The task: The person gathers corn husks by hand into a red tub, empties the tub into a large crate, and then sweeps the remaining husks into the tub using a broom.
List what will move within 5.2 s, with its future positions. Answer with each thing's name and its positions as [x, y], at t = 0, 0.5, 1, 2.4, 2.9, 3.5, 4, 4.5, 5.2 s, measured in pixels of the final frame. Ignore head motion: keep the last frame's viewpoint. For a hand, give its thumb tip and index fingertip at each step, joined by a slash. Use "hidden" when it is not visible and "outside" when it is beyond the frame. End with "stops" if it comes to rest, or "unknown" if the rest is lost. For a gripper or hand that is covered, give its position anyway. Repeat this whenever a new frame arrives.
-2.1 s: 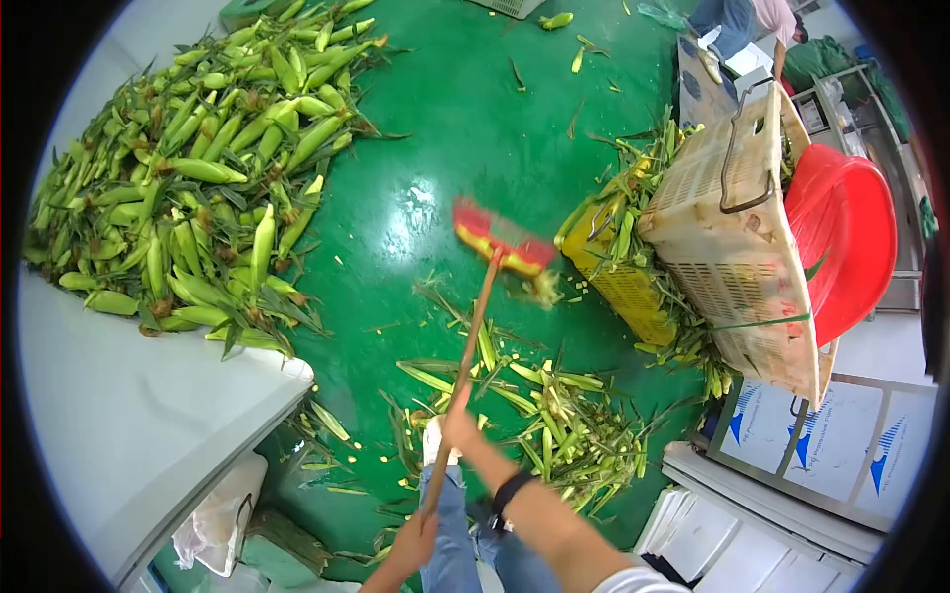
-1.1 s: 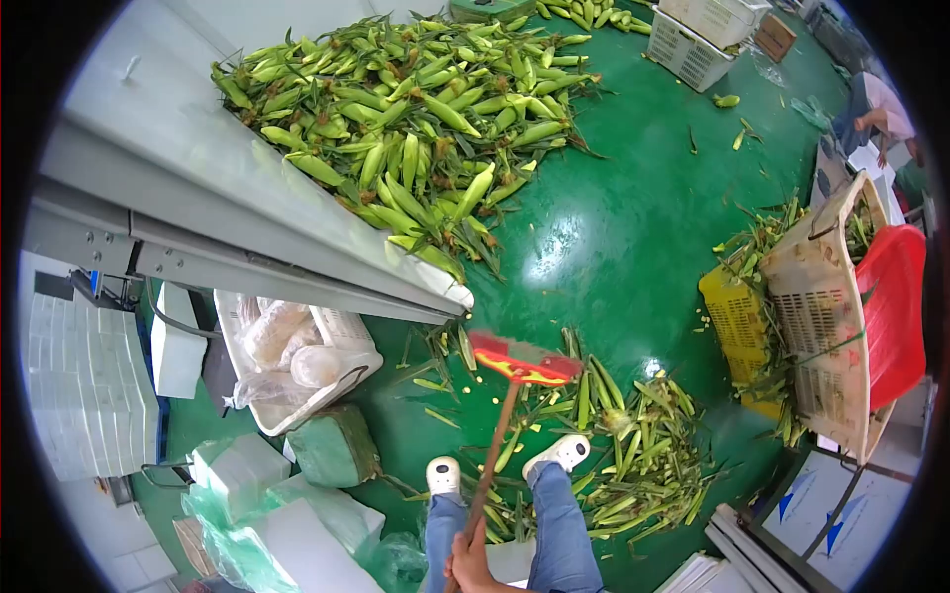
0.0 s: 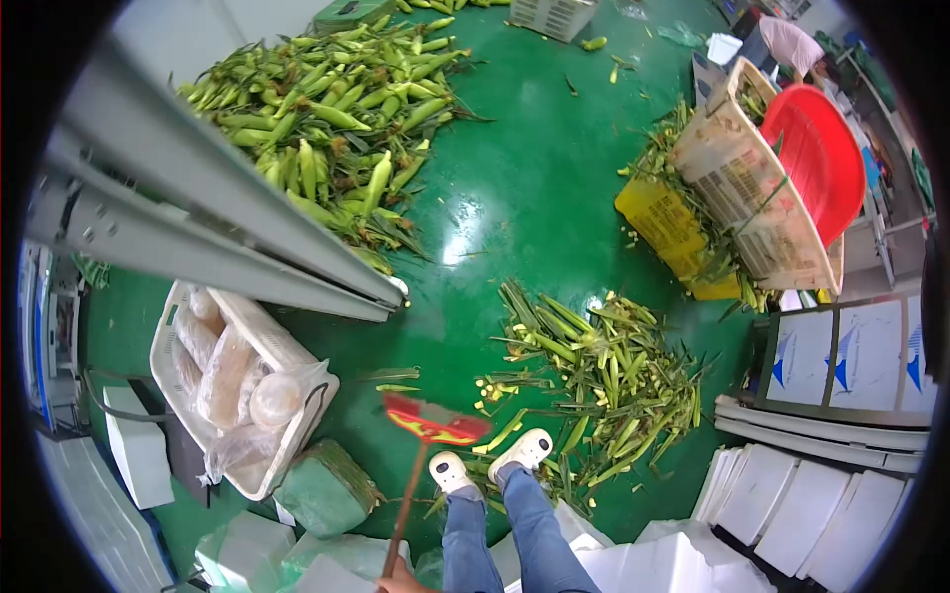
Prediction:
red and yellow broom with wooden handle: hidden [633, 354] [731, 421] hidden [588, 499] [643, 466] [761, 392] [750, 440] [728, 422]
pile of green corn husks: [612, 378] [701, 364] [627, 370] [627, 370] [627, 370] [627, 370] [776, 398] [633, 364] [633, 364]

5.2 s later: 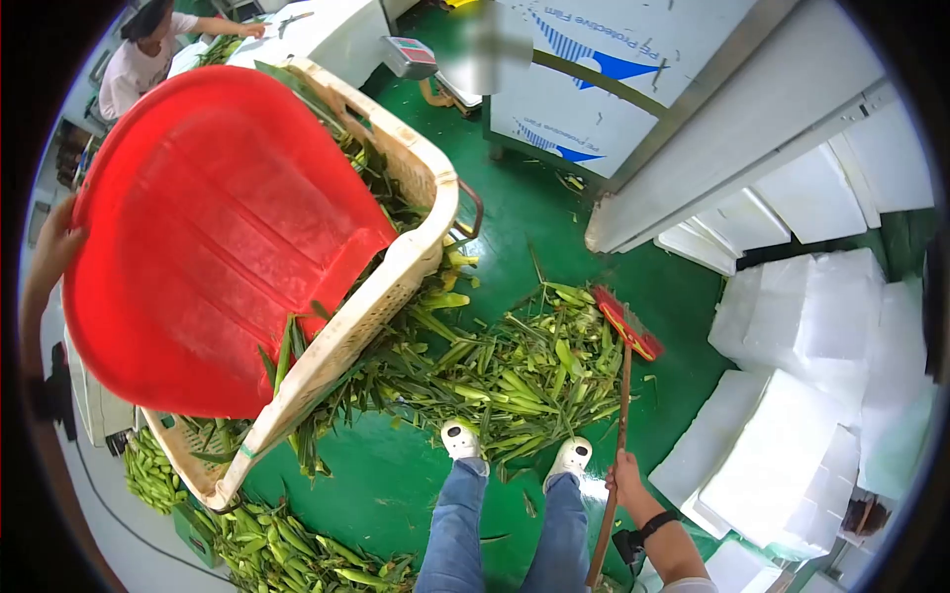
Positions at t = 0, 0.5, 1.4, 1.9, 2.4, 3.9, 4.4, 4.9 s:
red and yellow broom with wooden handle: [625, 378] [648, 388] [623, 398] [603, 420] [564, 478] [512, 494] [562, 415] [535, 448]
red plastic scoop tub: [215, 245] [117, 560] [406, 577] [440, 504] [477, 461] [481, 425] stops
pile of green corn husks: [531, 378] [531, 378] [531, 378] [513, 385] [524, 414] [538, 433] [518, 435] [507, 448]
right hand: [620, 454]/[617, 458] [650, 468]/[656, 451] [633, 428]/[639, 416] [605, 453]/[611, 430] [601, 539]/[602, 507] [505, 578]/[517, 546] [544, 473]/[562, 447] [517, 535]/[527, 519]

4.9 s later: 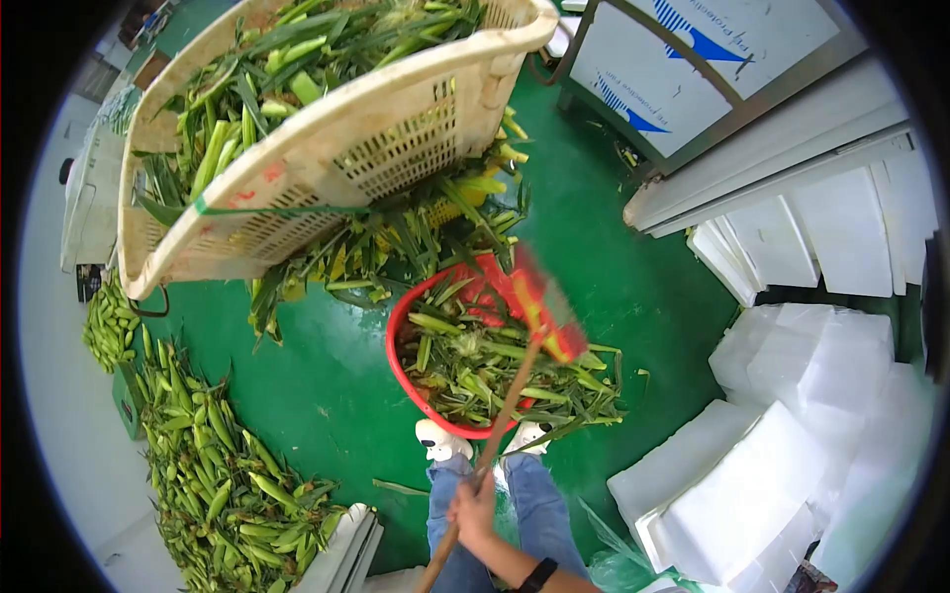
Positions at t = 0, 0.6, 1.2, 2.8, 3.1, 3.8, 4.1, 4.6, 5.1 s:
red and yellow broom with wooden handle: [524, 374] [617, 327] [559, 406] hidden hidden [572, 412] [483, 300] [519, 379] [487, 297]
red plastic scoop tub: [463, 344] [462, 349] [478, 358] hidden hidden hidden [143, 558] [306, 500] [293, 464]
pile of green corn husks: [490, 368] [491, 364] [496, 379] hidden [307, 81] stops
left hand: [402, 589]/[401, 571] [433, 406]/[422, 397] [438, 420]/[430, 406] unknown
right hand: [470, 475]/[488, 460] [636, 422]/[644, 400] [626, 519]/[628, 492] unknown

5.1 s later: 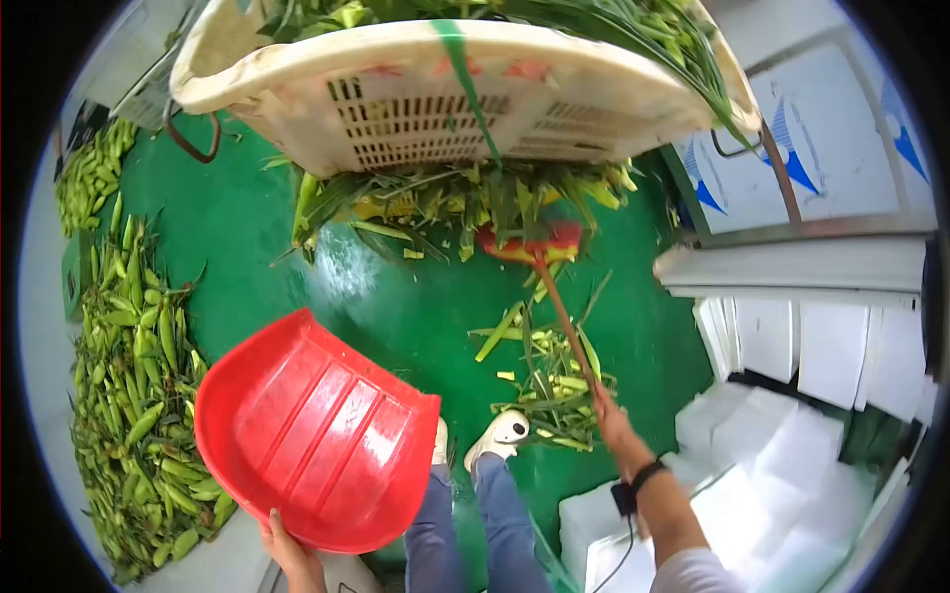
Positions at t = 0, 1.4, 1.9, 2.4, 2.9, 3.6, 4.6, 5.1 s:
red and yellow broom with wooden handle: [555, 298] [558, 355] [582, 407] [650, 460] [570, 444] [618, 503] [635, 427] [578, 473]
red plastic scoop tub: [316, 433] [364, 388] [447, 399] [449, 334] [561, 387] [536, 395] [562, 372] [584, 389]
left hand: [269, 512]/[270, 501] [275, 457]/[284, 446] [352, 439]/[352, 424] [393, 347]/[388, 342] [523, 405]/[507, 396] [488, 415]/[481, 411] [517, 392]/[509, 391] [528, 424]/[521, 418]
right hand: [597, 412]/[602, 393] [598, 497]/[602, 476] [593, 537]/[601, 518] [608, 557]/[612, 546] [531, 585]/[540, 563] [563, 581]/[571, 571] [586, 514]/[594, 505] outside

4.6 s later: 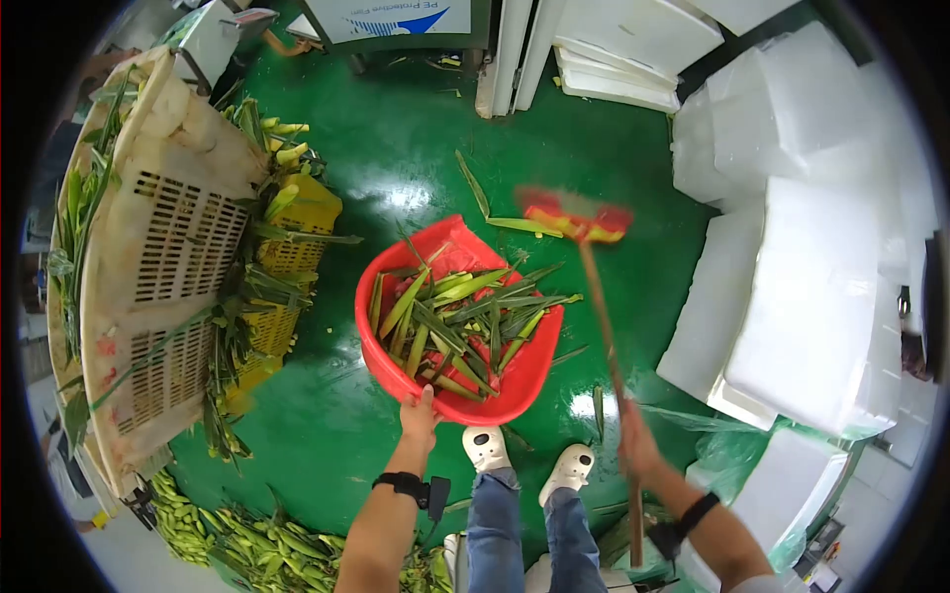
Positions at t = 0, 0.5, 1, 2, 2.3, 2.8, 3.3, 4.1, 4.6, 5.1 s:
red and yellow broom with wooden handle: [594, 282] [559, 402] [413, 423] hidden hidden [89, 101] [634, 554] [592, 497] [504, 440] [531, 342]
red plastic scoop tub: [457, 323] [441, 348] [214, 389] hidden hidden hidden hidden [483, 325] [474, 364] [416, 272]
left hand: [430, 388]/[428, 391] [410, 439]/[406, 435] unknown
right hand: [625, 423]/[631, 400] [662, 583]/[659, 561] unknown

